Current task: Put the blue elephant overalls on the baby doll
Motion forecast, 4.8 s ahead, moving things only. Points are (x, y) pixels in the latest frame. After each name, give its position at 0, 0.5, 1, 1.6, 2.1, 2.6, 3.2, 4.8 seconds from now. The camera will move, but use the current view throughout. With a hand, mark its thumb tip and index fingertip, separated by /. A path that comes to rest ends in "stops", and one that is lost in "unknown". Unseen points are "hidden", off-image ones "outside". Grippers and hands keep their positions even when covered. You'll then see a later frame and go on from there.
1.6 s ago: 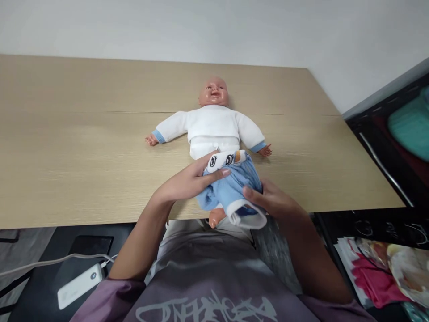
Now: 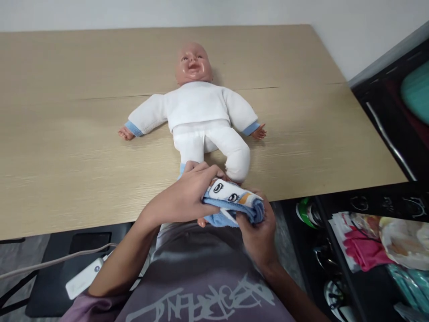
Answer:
blue elephant overalls: (233, 205) (226, 195) (221, 181) (220, 166) (214, 162) (202, 147) (201, 142) (210, 136)
left hand: (219, 207)/(225, 185) (218, 201)/(221, 186) (213, 187)/(212, 173) (213, 155)/(205, 152) (206, 147)/(191, 140) (173, 121)/(169, 122) (191, 115)/(190, 119) (171, 133)/(177, 132)
right hand: (236, 208)/(241, 205) (235, 196)/(239, 182) (237, 181)/(238, 177) (244, 140)/(242, 148) (224, 137)/(226, 136) (212, 108)/(220, 111) (207, 91)/(207, 101) (237, 116)/(226, 125)

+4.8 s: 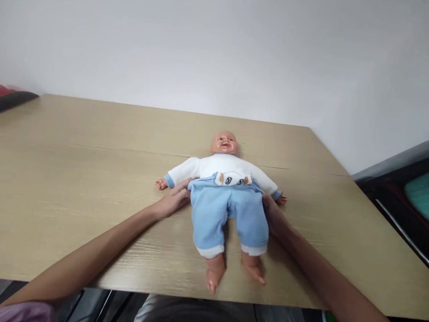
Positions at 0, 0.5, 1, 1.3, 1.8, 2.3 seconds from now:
blue elephant overalls: (228, 204) (227, 205) (225, 206) (224, 202) (221, 199) (220, 199)
left hand: (196, 194)/(200, 194) (202, 191)/(205, 189) (194, 183)/(199, 181) (194, 179)/(193, 180) (211, 171)/(205, 169) (204, 174)/(201, 173)

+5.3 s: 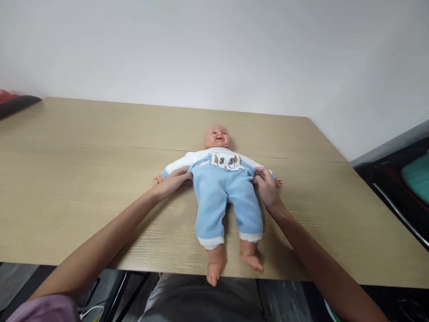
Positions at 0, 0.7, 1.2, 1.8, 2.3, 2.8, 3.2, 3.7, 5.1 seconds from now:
blue elephant overalls: (227, 190) (221, 196) (215, 194) (215, 191) (211, 191) (214, 189) (211, 188) (211, 193) (204, 191)
baby doll in white outfit: (224, 179) (221, 184) (217, 182) (215, 181) (211, 180) (213, 178) (212, 177) (212, 179) (206, 181)
right hand: (252, 178)/(252, 172) (180, 164)/(171, 161) (198, 161)/(186, 160) (192, 150)/(193, 156) (184, 148)/(184, 146) (202, 147)/(204, 147) (221, 162)/(221, 158) (262, 188)/(265, 173) (238, 167)/(238, 168)

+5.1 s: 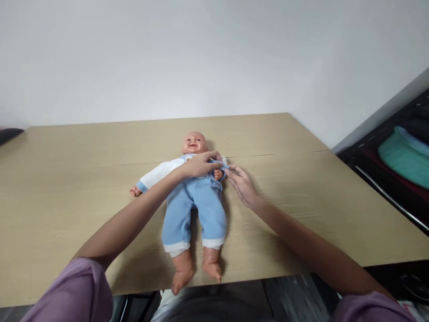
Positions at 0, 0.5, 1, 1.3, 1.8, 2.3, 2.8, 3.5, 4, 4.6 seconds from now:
blue elephant overalls: (195, 199) (195, 197) (194, 199) (193, 202) (193, 201) (195, 199) (195, 199) (197, 200) (208, 199) (206, 198)
baby doll in white outfit: (195, 188) (195, 187) (194, 189) (194, 190) (195, 190) (195, 189) (198, 188) (199, 189) (206, 188) (205, 187)
left hand: (223, 163)/(221, 166) (221, 167)/(220, 162) (212, 156)/(214, 152) (216, 157)/(217, 158) (222, 164)/(219, 164) (208, 155)/(209, 156) (200, 160)/(203, 157) (173, 177)/(177, 182) (177, 179)/(175, 187) (185, 174)/(185, 168)
right hand: (224, 170)/(225, 170) (223, 165)/(223, 167) (215, 158)/(216, 162) (221, 182)/(223, 168) (224, 177)/(225, 166) (235, 166)/(241, 166) (237, 165)/(245, 170) (216, 188)/(223, 191) (224, 181)/(226, 178) (246, 171)/(246, 160)

